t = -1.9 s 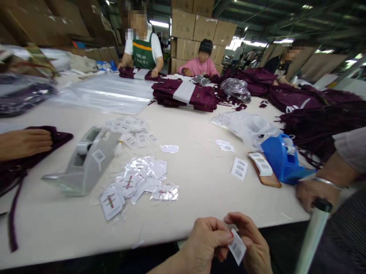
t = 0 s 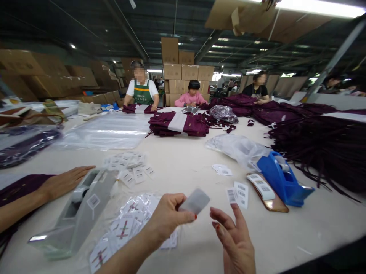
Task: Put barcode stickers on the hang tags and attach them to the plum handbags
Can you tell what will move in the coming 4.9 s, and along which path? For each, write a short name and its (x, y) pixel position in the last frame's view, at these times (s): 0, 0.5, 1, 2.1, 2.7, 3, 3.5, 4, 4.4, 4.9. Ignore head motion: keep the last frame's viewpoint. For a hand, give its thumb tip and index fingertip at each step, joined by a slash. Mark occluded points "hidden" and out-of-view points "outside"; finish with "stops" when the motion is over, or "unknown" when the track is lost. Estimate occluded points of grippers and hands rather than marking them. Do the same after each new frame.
barcode sticker: (232, 196) (243, 210) (250, 215) (261, 211) (246, 217) (243, 218) (222, 248) stops
white hang tag in clear sleeve: (195, 203) (220, 248) (233, 245) (234, 252) (220, 250) (221, 249) (219, 249) stops
left hand: (197, 213)/(191, 214) (222, 257)/outside (233, 255)/(229, 255) (215, 258)/outside (196, 246)/(194, 251) (212, 262)/(215, 259) (210, 266)/(218, 263) (210, 266)/(219, 259) (210, 269)/(219, 255) (208, 271)/(218, 254)
right hand: (220, 222)/(232, 204) (232, 232)/(243, 216) (236, 243)/(249, 225) (248, 234)/(259, 216) (234, 240)/(247, 221) (235, 243)/(244, 223) (225, 243)/(229, 254) (224, 245)/(229, 257) (224, 245)/(229, 258) (225, 248)/(228, 258)

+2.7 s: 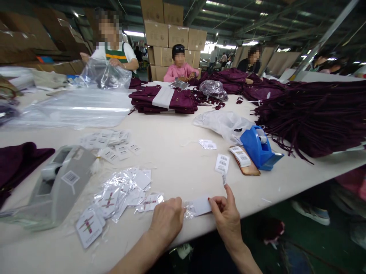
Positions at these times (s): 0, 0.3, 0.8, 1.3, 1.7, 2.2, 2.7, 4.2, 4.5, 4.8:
barcode sticker: (224, 180) (221, 181) (203, 206) (203, 206) (203, 206) (202, 206) hidden (183, 211) (184, 213) (188, 213)
white hang tag in clear sleeve: (200, 206) (200, 206) (199, 206) (199, 205) (199, 205) (199, 205) (197, 203) (183, 211) (184, 213) (187, 213)
left hand: (180, 206)/(178, 210) (192, 215)/(195, 213) (191, 218)/(197, 215) (191, 218)/(199, 212) (191, 220)/(199, 210) (189, 222)/(199, 209) (191, 221)/(200, 211) (183, 216)/(187, 198) (180, 215)/(179, 207) (184, 218)/(181, 216)
right hand: (212, 198)/(224, 183) (213, 200)/(222, 185) (204, 200)/(208, 208) (204, 202)/(207, 210) (203, 202)/(207, 211) (204, 205)/(206, 211) (199, 221)/(195, 205) (194, 219)/(191, 204) (198, 218)/(198, 203) (200, 214)/(200, 201)

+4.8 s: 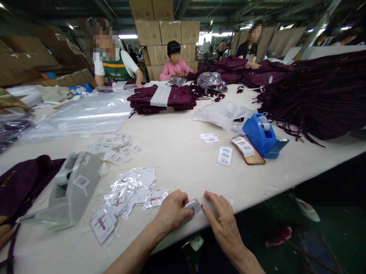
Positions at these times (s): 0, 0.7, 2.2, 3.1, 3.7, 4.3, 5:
barcode sticker: (194, 206) (207, 206) (202, 132) stops
white hang tag in clear sleeve: (193, 206) (206, 207) (201, 132) stops
white hang tag in clear sleeve: hidden hidden (148, 175) (208, 196) (211, 194) (207, 198) (206, 196)
left hand: (190, 211)/(187, 210) (204, 209)/(199, 214) (143, 174)/(144, 174) (208, 201)/(202, 211) (210, 197)/(208, 195) (198, 202)/(194, 205) unknown
right hand: (205, 206)/(204, 194) (211, 199)/(210, 195) (194, 178)/(191, 174) (209, 183)/(211, 191) (207, 190)/(205, 196) (214, 184)/(215, 194) (214, 178)/(216, 184)

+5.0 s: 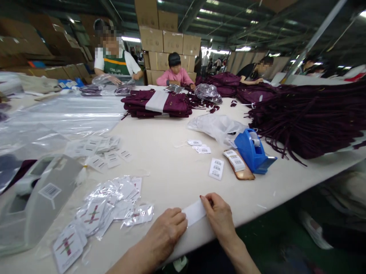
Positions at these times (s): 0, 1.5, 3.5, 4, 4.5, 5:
barcode sticker backing sheet: (216, 168) (223, 168) (215, 183) (225, 208) (213, 204) (211, 214)
barcode sticker: hidden hidden (211, 174) (220, 194) (210, 191) (211, 197)
right hand: (205, 193)/(206, 199) (222, 171)/(232, 163) (225, 210)/(232, 192) (241, 219)/(241, 226) (221, 199)/(225, 205) (223, 197)/(221, 181)

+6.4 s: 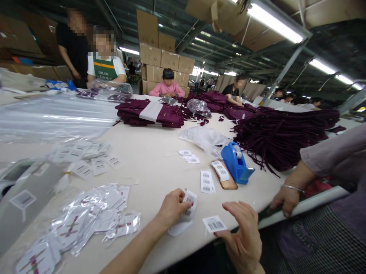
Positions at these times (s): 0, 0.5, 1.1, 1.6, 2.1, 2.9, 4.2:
barcode sticker backing sheet: (189, 204) (181, 194) stops
barcode sticker: (215, 225) (204, 238) (197, 207) (188, 193) (181, 222) stops
left hand: (189, 204)/(188, 200) (202, 230)/(195, 232) (167, 212)/(174, 205) (170, 239)/(175, 240) (169, 241)/(175, 240) (170, 244)/(178, 230) (163, 235)/(163, 221)
right hand: (217, 229)/(226, 207) (205, 232)/(212, 216) (198, 206)/(198, 211) (189, 192)/(192, 194) (182, 216)/(186, 223) (182, 216)/(185, 223) (186, 226)/(187, 213)

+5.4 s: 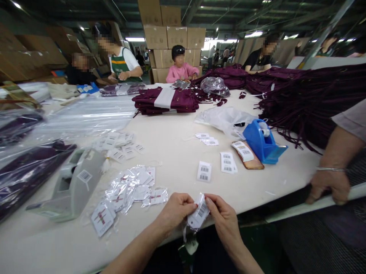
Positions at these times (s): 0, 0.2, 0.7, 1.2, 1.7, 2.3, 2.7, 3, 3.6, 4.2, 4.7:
white hang tag in clear sleeve: (198, 214) (199, 216) (216, 197) (213, 141) stops
barcode sticker: (200, 212) (200, 216) (219, 196) (215, 141) stops
white hang tag with red cross logo: hidden hidden hidden hidden hidden hidden hidden (155, 154) (187, 191) (195, 191) (192, 193)
left hand: (199, 205)/(194, 210) (203, 203)/(198, 208) (198, 201)/(197, 212) (167, 178)/(169, 176) (144, 171)/(147, 169) (154, 155)/(155, 157) (140, 134)/(137, 136) (158, 131)/(155, 132) (164, 205)/(165, 210) (207, 233)/(210, 233) (124, 267)/(124, 273)
right hand: (207, 199)/(204, 200) (205, 205)/(207, 199) (225, 189)/(226, 187) (220, 139)/(220, 143) (218, 169)/(224, 165) (221, 172)/(224, 169) (225, 171)/(228, 168) (191, 175)/(181, 184) (189, 181)/(189, 183) (199, 179)/(201, 178) (192, 182)/(196, 180)

